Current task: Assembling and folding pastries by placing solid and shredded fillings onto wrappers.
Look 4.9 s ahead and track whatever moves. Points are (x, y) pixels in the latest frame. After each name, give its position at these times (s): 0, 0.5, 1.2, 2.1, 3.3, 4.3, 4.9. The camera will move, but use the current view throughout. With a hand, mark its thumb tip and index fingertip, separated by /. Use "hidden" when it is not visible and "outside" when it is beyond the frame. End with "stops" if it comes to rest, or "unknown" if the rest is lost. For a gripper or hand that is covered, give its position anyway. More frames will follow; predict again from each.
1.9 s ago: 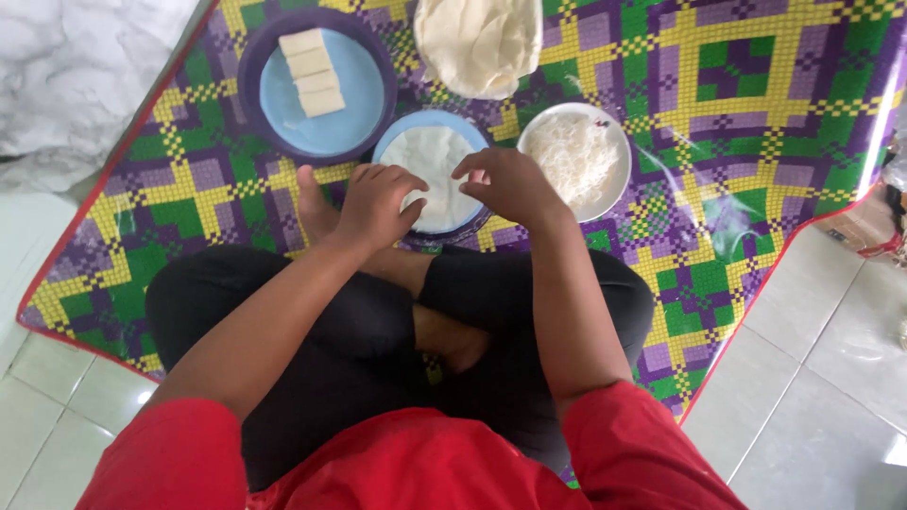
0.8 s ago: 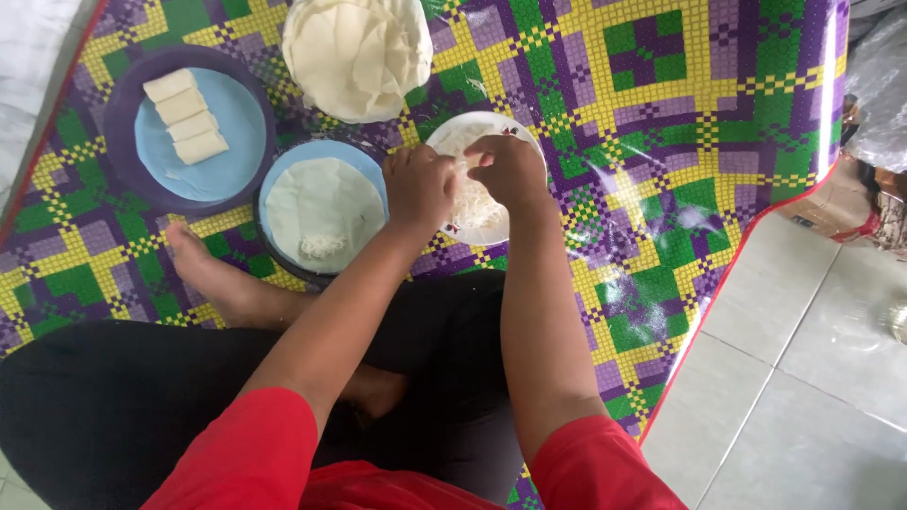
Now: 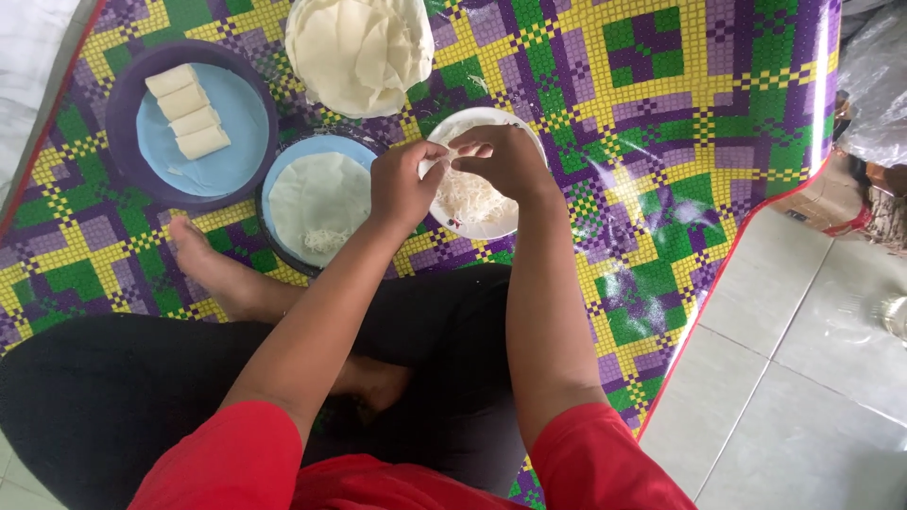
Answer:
pinch of shredded white filling: (446, 156) (437, 164) (442, 158) (347, 242) (273, 250) (272, 259) (254, 259)
left hand: (442, 164)/(446, 154) (441, 156)/(441, 145) (453, 143)/(452, 131) (376, 210)/(374, 195) (304, 241)/(310, 235) (309, 250)/(314, 245) (280, 233)/(273, 204)
right hand: (453, 167)/(452, 142) (442, 185)/(451, 153) (477, 175)/(476, 149) (387, 201)/(384, 207) (322, 243)/(337, 237) (338, 260)/(328, 250) (331, 227)/(326, 212)

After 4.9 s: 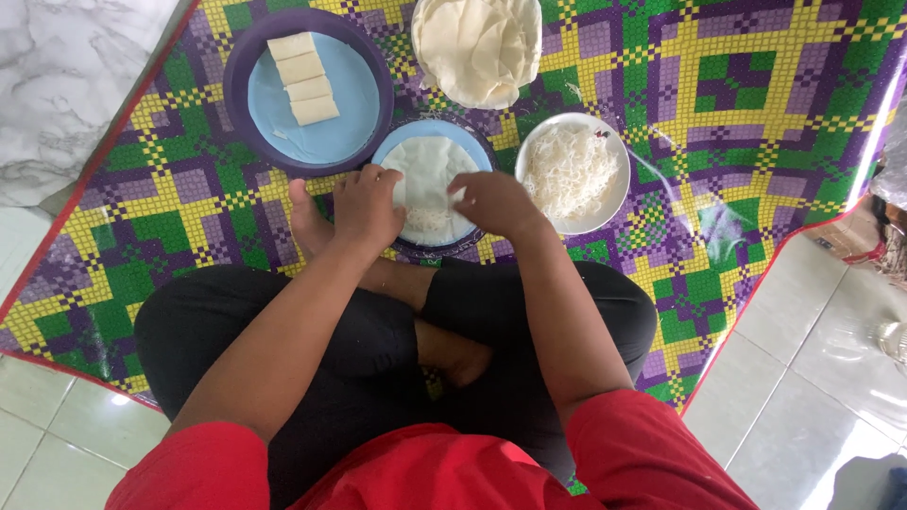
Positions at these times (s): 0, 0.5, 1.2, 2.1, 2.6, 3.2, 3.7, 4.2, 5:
left hand: (400, 205)/(397, 177) (392, 200)/(380, 166) (385, 209)/(372, 179) (409, 213)/(412, 208) (413, 209)/(410, 212) (415, 214)/(422, 203) (418, 212)/(430, 188) (433, 174)/(447, 162) (438, 168)/(427, 175)
right hand: (456, 204)/(447, 190) (477, 196)/(478, 172) (460, 197)/(469, 176) (476, 191)/(477, 157) (476, 198)/(475, 159) (473, 206)/(473, 149) (451, 205)/(465, 165) (444, 202)/(463, 162) (435, 208)/(444, 157)

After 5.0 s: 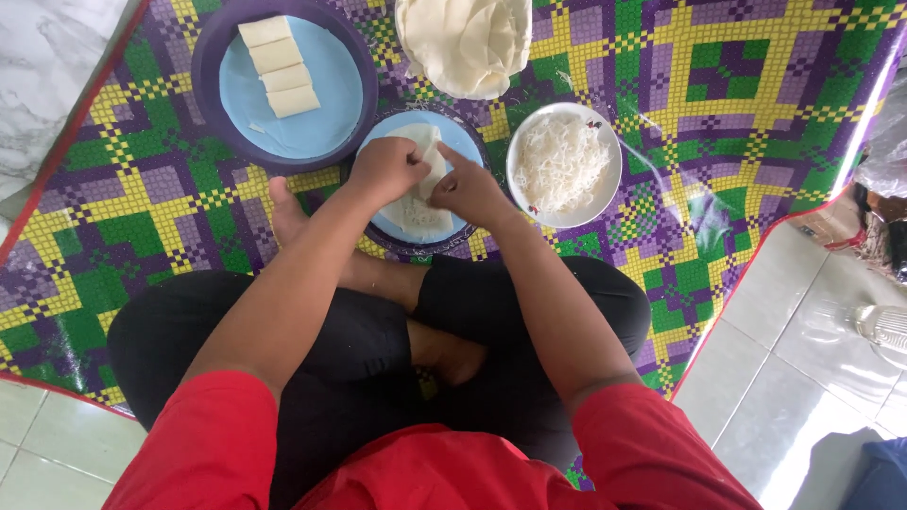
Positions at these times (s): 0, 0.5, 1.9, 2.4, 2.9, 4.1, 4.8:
left hand: (427, 163)/(416, 171) (414, 157)/(405, 172) (409, 163)/(402, 170) (417, 168)/(439, 146) (417, 170)/(435, 136) stops
right hand: (426, 206)/(434, 152) (455, 183)/(444, 143) (438, 196)/(436, 146) (434, 199)/(436, 150) (434, 206)/(436, 149) (468, 210)/(439, 191) (451, 210)/(445, 204)

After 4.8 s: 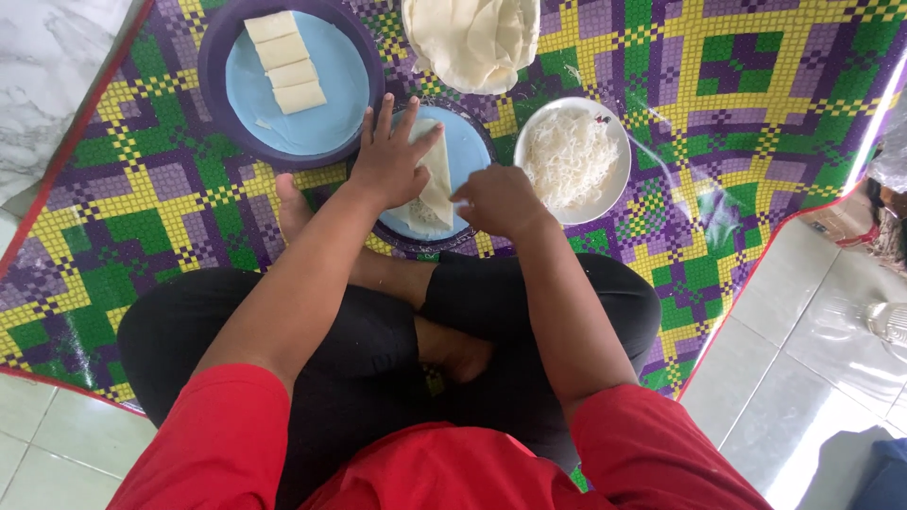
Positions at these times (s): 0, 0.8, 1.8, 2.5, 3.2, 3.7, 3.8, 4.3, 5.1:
left hand: (425, 165)/(441, 128) (375, 186)/(362, 155) (389, 181)/(376, 166) (392, 184)/(386, 156) (415, 182)/(408, 148) (417, 182)/(410, 150) (418, 181)/(413, 155) (427, 176)/(421, 166) (431, 186)/(432, 175)
right hand: (458, 207)/(451, 201) (450, 234)/(438, 215) (444, 247)/(432, 223) (451, 206)/(417, 158) (444, 201)/(414, 158) (434, 212)/(456, 170) (438, 219)/(456, 187) (433, 223)/(461, 205) (434, 220)/(462, 208)

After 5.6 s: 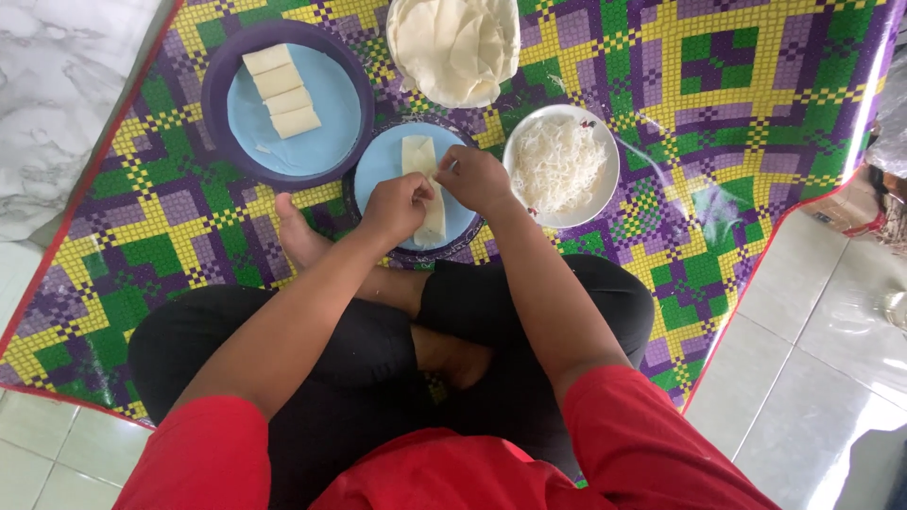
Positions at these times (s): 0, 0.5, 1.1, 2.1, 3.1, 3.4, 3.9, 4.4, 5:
left hand: (419, 203)/(430, 198) (429, 255)/(436, 223) (424, 262)/(440, 223) (420, 269)/(439, 227) (421, 261)/(440, 220) (424, 269)/(440, 225) (417, 262)/(438, 226) (417, 261)/(439, 229) (414, 257)/(435, 219)
right hand: (433, 172)/(444, 170) (435, 176)/(452, 175) (432, 173)/(450, 173) (413, 191)/(399, 164) (422, 141)/(423, 97) (418, 189)/(413, 154) (411, 184)/(409, 147) (428, 173)/(435, 181) (432, 159)/(433, 163)

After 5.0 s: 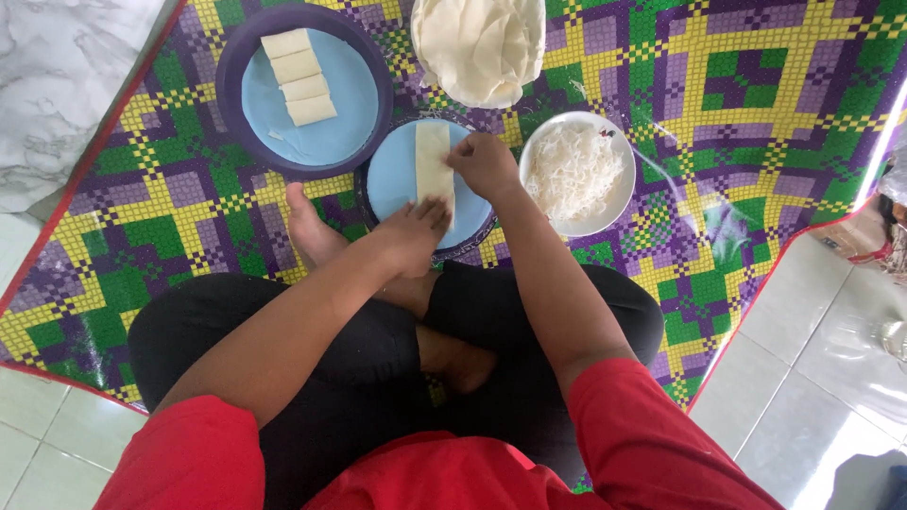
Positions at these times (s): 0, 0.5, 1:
left hand: (426, 254)/(449, 217) (427, 241)/(446, 204) (428, 240)/(450, 197)
right hand: (453, 156)/(453, 159) (449, 158)/(442, 126) (440, 159)/(425, 130)

